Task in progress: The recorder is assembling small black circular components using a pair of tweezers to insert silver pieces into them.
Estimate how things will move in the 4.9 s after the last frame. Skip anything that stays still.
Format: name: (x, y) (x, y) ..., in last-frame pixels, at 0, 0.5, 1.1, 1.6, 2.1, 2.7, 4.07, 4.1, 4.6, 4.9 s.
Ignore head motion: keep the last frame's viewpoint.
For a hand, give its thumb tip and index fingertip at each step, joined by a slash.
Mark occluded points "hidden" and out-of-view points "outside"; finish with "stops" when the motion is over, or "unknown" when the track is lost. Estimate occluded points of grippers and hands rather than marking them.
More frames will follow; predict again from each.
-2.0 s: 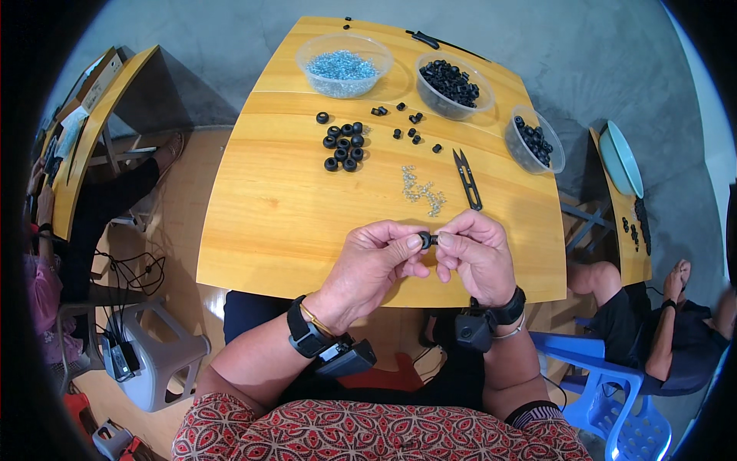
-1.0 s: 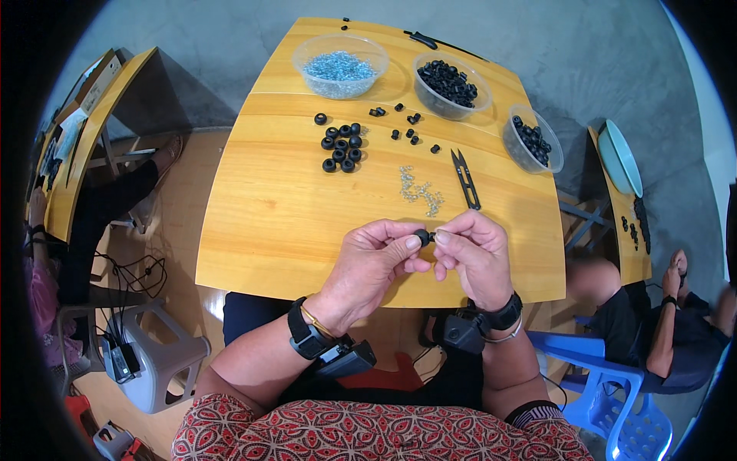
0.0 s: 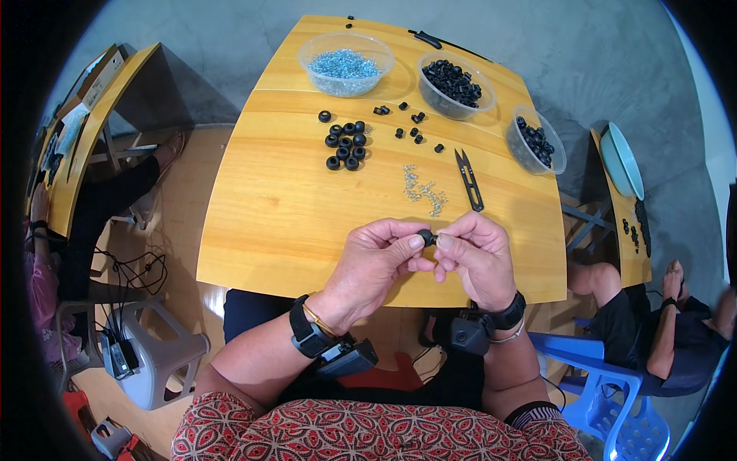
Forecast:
right hand: (447, 238)/(447, 240) (440, 251)/(447, 247) (438, 255)/(448, 255) (429, 254)/(439, 254) (432, 254)/(442, 256) (428, 257)/(441, 256) (439, 243)/(442, 240) (440, 242)/(443, 240) (438, 234)/(445, 239) (437, 235)/(443, 239)

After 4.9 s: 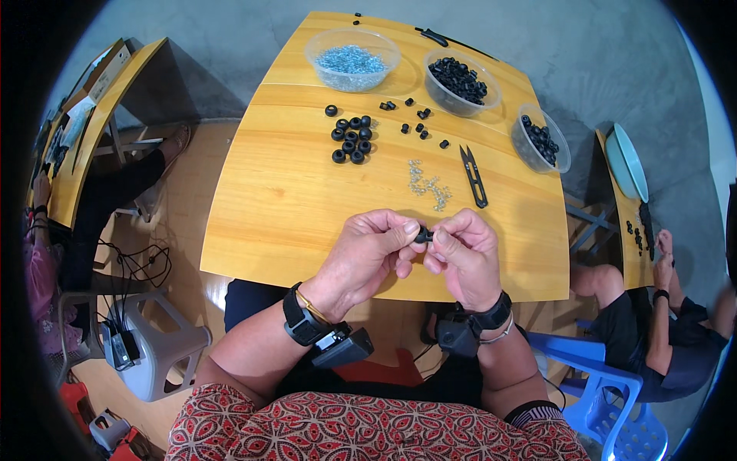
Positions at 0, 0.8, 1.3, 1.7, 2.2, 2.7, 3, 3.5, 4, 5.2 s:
round black plastic shell: (421, 235) (428, 232) (429, 240) (428, 240) (426, 240) (432, 253) (435, 252) (435, 250) (425, 253) (435, 242)
small black plastic plug: (430, 236) (436, 236) (437, 247) (440, 247) (436, 245) (439, 264) (438, 260) (437, 258) hidden (435, 253)
left hand: (410, 222)/(420, 227) (421, 232)/(429, 222) (424, 241)/(436, 230) (425, 243)/(434, 233) (425, 244)/(432, 236) (434, 252)/(443, 251) (433, 249)/(441, 249) (433, 246)/(443, 247) (427, 255)/(436, 256) (416, 228)/(439, 249)
right hand: (440, 229)/(446, 233) (442, 237)/(448, 234) (436, 252)/(447, 244) (438, 253)/(446, 248) (436, 250)/(440, 251) (433, 263)/(432, 244) (429, 267)/(418, 237) (428, 265)/(420, 236) (421, 266)/(418, 240) (430, 256)/(431, 228)

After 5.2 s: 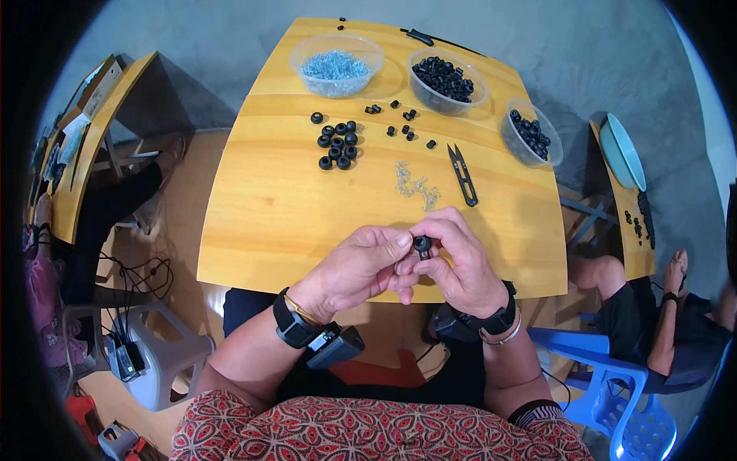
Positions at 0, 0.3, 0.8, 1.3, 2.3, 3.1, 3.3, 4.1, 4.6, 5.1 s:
round black plastic shell: (423, 243) (424, 242) (421, 241) (423, 244) (419, 250) (426, 262) (427, 266) (439, 250) (433, 248) (431, 249)
small black plastic plug: (424, 255) (426, 252) (422, 253) (424, 252) hidden (431, 274) (430, 278) (444, 261) (439, 256) hidden
left hand: (403, 230)/(428, 250) (407, 231)/(422, 251) (411, 235)/(424, 247) (413, 236)/(425, 249) (417, 247)/(428, 259) (437, 329)/(454, 213) (450, 322)/(461, 234) (423, 231)/(431, 238) (423, 236)/(431, 244) (420, 237)/(426, 246)
right hand: (419, 258)/(418, 230) (419, 258)/(418, 228) (417, 258)/(415, 230) (415, 256)/(410, 236) (409, 267)/(406, 232) (414, 289)/(417, 252) (414, 291)/(419, 260) (426, 271)/(430, 236) (426, 259)/(420, 224) (426, 259)/(417, 223)

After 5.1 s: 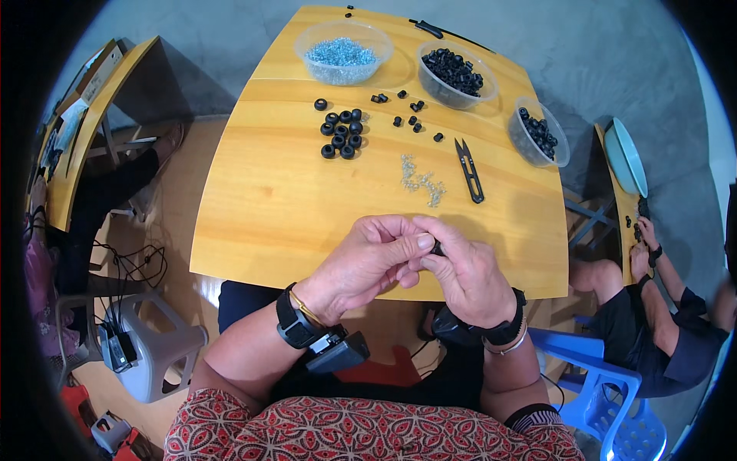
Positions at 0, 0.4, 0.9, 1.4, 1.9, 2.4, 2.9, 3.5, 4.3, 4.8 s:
right hand: (430, 257)/(423, 218) (428, 257)/(423, 221) (424, 261)/(428, 238) (417, 266)/(418, 229) (424, 259)/(425, 228) (423, 255)/(429, 231) (423, 259)/(434, 247) (425, 253)/(425, 223) (422, 255)/(432, 242) (419, 256)/(421, 237)

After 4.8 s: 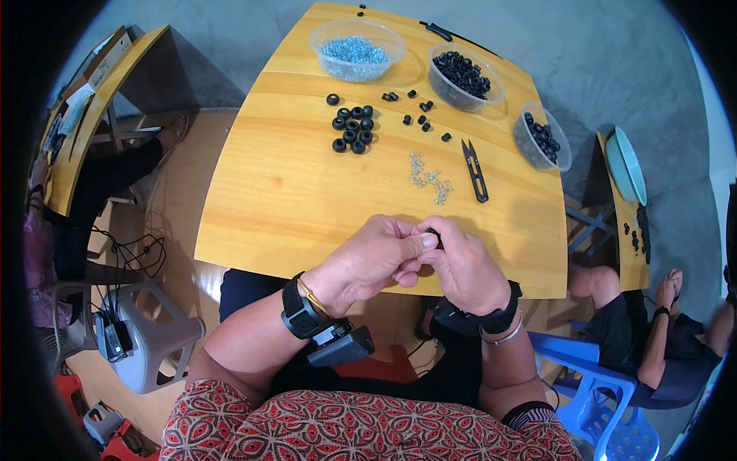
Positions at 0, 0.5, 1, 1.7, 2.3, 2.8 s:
round black plastic shell: (434, 237) (450, 239) (446, 243) (448, 241) (449, 278) (444, 281)
small black plastic plug: hidden (454, 248) (448, 251) (452, 249) (452, 289) hidden
left hand: (433, 234)/(438, 249) (431, 237)/(441, 257) (433, 230)/(439, 246) (436, 242)/(440, 239) (476, 337)/(473, 246) (477, 321)/(466, 257)
right hand: (425, 251)/(428, 232) (440, 255)/(446, 229) (436, 259)/(440, 228) (439, 252)/(447, 231) (425, 299)/(441, 264) (429, 293)/(435, 268)

